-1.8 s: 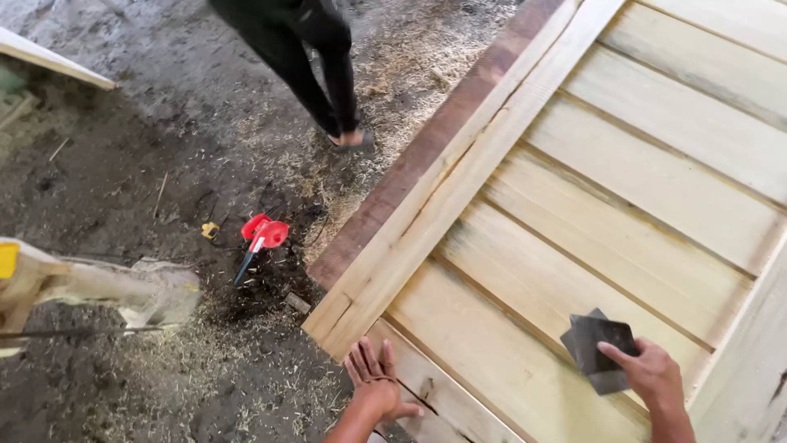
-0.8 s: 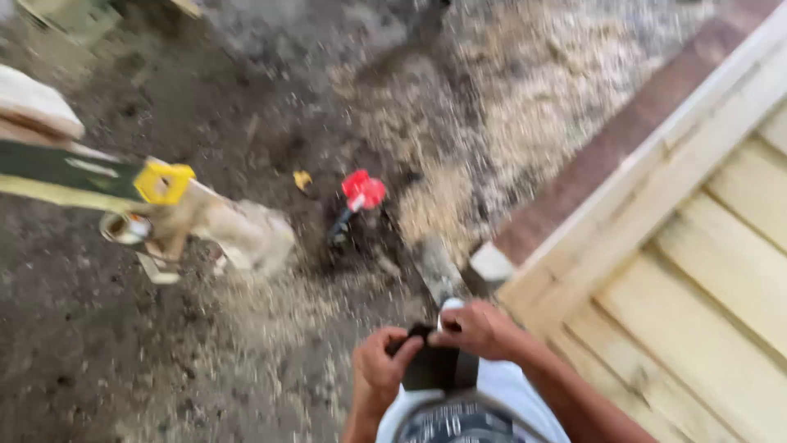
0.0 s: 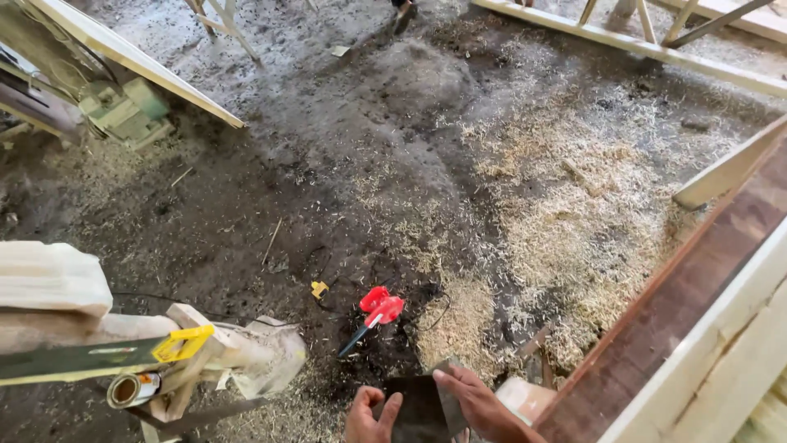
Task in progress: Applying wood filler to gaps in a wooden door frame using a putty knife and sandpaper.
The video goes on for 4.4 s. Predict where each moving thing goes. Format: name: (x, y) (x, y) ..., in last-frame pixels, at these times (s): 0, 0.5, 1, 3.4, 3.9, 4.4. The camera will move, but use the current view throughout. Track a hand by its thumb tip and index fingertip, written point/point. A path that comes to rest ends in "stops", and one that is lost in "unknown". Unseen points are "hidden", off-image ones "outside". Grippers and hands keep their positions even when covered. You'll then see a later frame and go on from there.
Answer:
dark metal scraper blade: (413, 409) (385, 329) (415, 260) outside outside outside
light gray metal scraper blade: (450, 391) (438, 329) (459, 289) hidden hidden outside
left hand: (394, 394)/(379, 404) (378, 322)/(355, 319) (410, 256)/(389, 254) outside outside outside
right hand: (438, 372)/(430, 385) (446, 300)/(429, 314) (458, 261)/(456, 275) unknown

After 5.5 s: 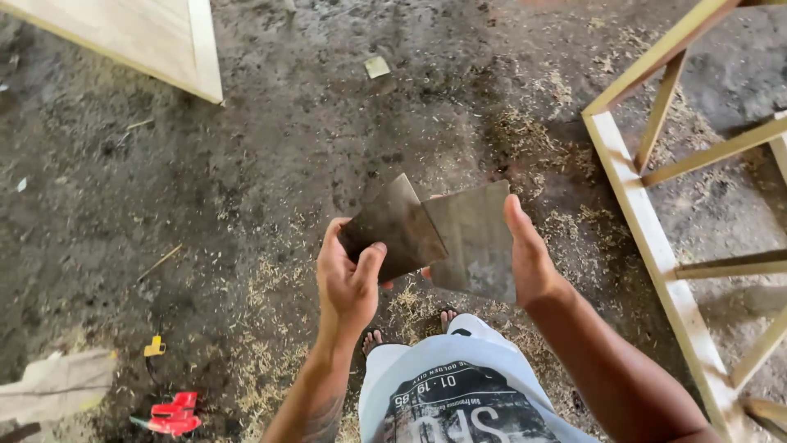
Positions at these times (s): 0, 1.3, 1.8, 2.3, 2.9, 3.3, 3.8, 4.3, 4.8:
dark metal scraper blade: (393, 230) (351, 324) (412, 311) (384, 314) (465, 315) (394, 331) (396, 338) (385, 294) (401, 285)
light gray metal scraper blade: (472, 241) (489, 249) (486, 298) (483, 306) (485, 296) (499, 293) (490, 296) (473, 286) (476, 289)
left hand: (376, 244)/(370, 232) (343, 328)/(335, 320) (396, 309)/(392, 305) (391, 324)/(379, 316) (473, 342)/(476, 331) (388, 333)/(379, 320) (381, 327)/(380, 319) (368, 293)/(354, 273) (394, 277)/(389, 264)
right hand: (514, 195)/(437, 209) (488, 214)/(485, 205) (490, 271)/(440, 287) (493, 268)/(456, 276) (484, 294)/(456, 290) (496, 269)/(478, 264) (488, 275)/(471, 268) (512, 243)/(442, 247) (480, 244)/(450, 267)

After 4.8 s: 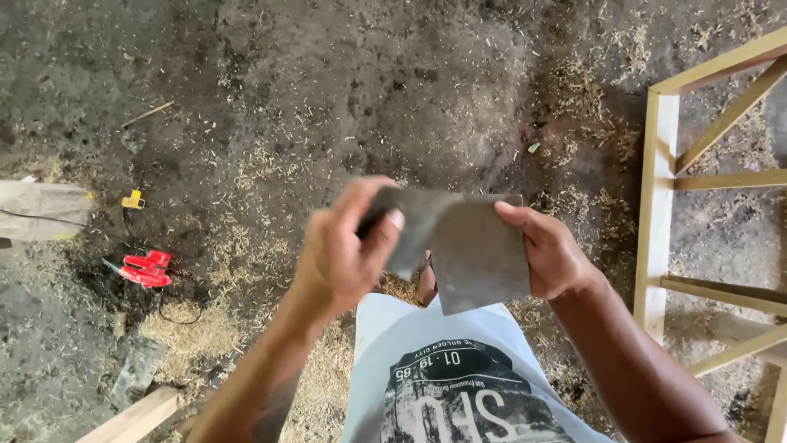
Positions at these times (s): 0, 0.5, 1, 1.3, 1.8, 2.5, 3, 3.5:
dark metal scraper blade: (406, 228) (393, 219) (301, 236) (384, 228) (431, 230) (338, 262) (342, 249) (223, 277)
light gray metal scraper blade: (481, 252) (472, 229) (510, 228) (478, 259) (483, 268) (478, 232) (425, 246) (394, 173)
left hand: (400, 217)/(399, 199) (413, 246)/(408, 217) (286, 236)/(279, 230) (366, 221)/(364, 217) (458, 258)/(452, 253) (340, 275)/(326, 268) (353, 306)/(363, 284) (259, 301)/(236, 274)
right hand: (504, 205)/(459, 219) (504, 187)/(466, 196) (520, 199)/(498, 186) (460, 228)/(428, 241) (456, 232)/(432, 247) (485, 214)/(465, 206) (424, 199)/(402, 203) (364, 178)/(360, 171)

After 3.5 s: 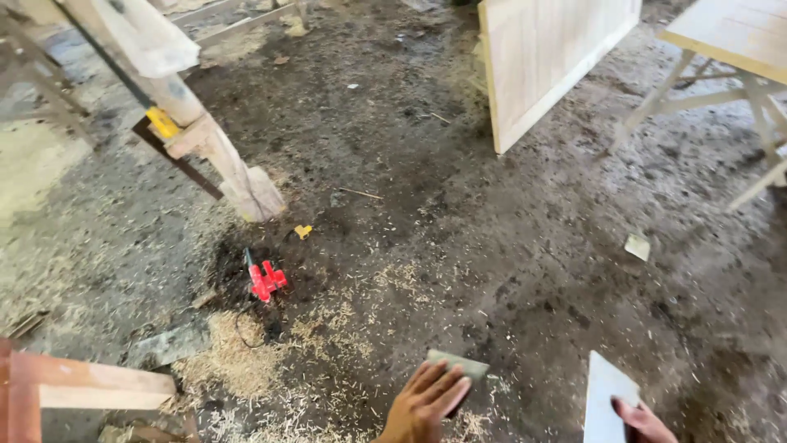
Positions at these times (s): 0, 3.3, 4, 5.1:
dark metal scraper blade: (454, 374) hidden outside outside
light gray metal scraper blade: (609, 400) hidden (203, 238) hidden
right hand: (582, 384)/(566, 371) (178, 233)/(198, 224) (185, 245)/(199, 247) unknown

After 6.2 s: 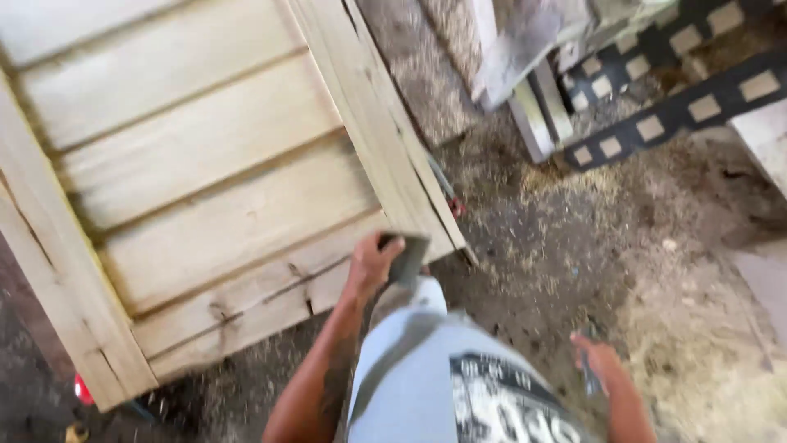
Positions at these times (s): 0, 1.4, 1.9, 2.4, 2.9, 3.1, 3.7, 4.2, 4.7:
dark metal scraper blade: (405, 256) (421, 76) outside outside outside hidden hidden hidden hidden
light gray metal scraper blade: (590, 358) hidden hidden hidden outside outside outside outside outside
left hand: (398, 246)/(395, 245) (381, 119)/(378, 119) outside outside outside outside outside outside outside

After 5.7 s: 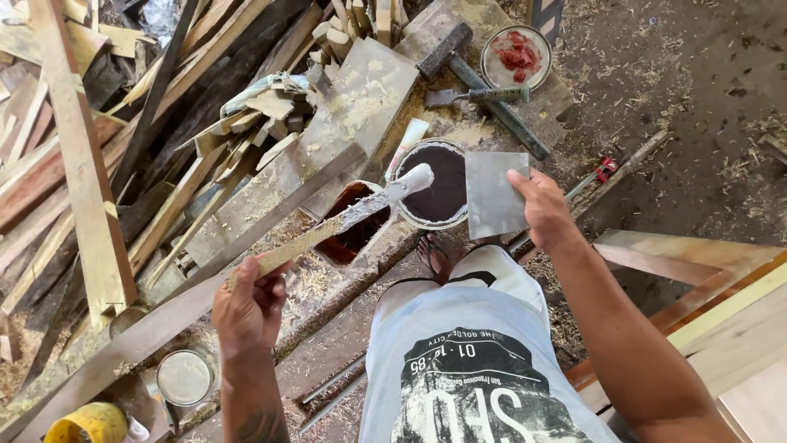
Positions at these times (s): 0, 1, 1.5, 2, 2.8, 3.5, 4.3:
light gray metal scraper blade: (497, 193) (467, 206) (472, 219) (469, 224) (469, 225) (464, 220) (597, 180)
wooden stirring stick: (332, 226) (363, 257) (400, 265) (395, 265) (393, 276) (385, 284) (418, 189)
left hand: (247, 261)/(269, 258) (268, 287)/(290, 276) (352, 322)/(356, 292) (353, 314)/(349, 293) (331, 321)/(346, 321) (318, 322)/(335, 323) (388, 215)/(381, 216)
right hand: (513, 172)/(503, 173) (491, 171)/(472, 177) (495, 182)/(474, 180) (496, 184)/(473, 183) (496, 184)/(471, 183) (493, 180)/(472, 181) (632, 152)/(611, 157)

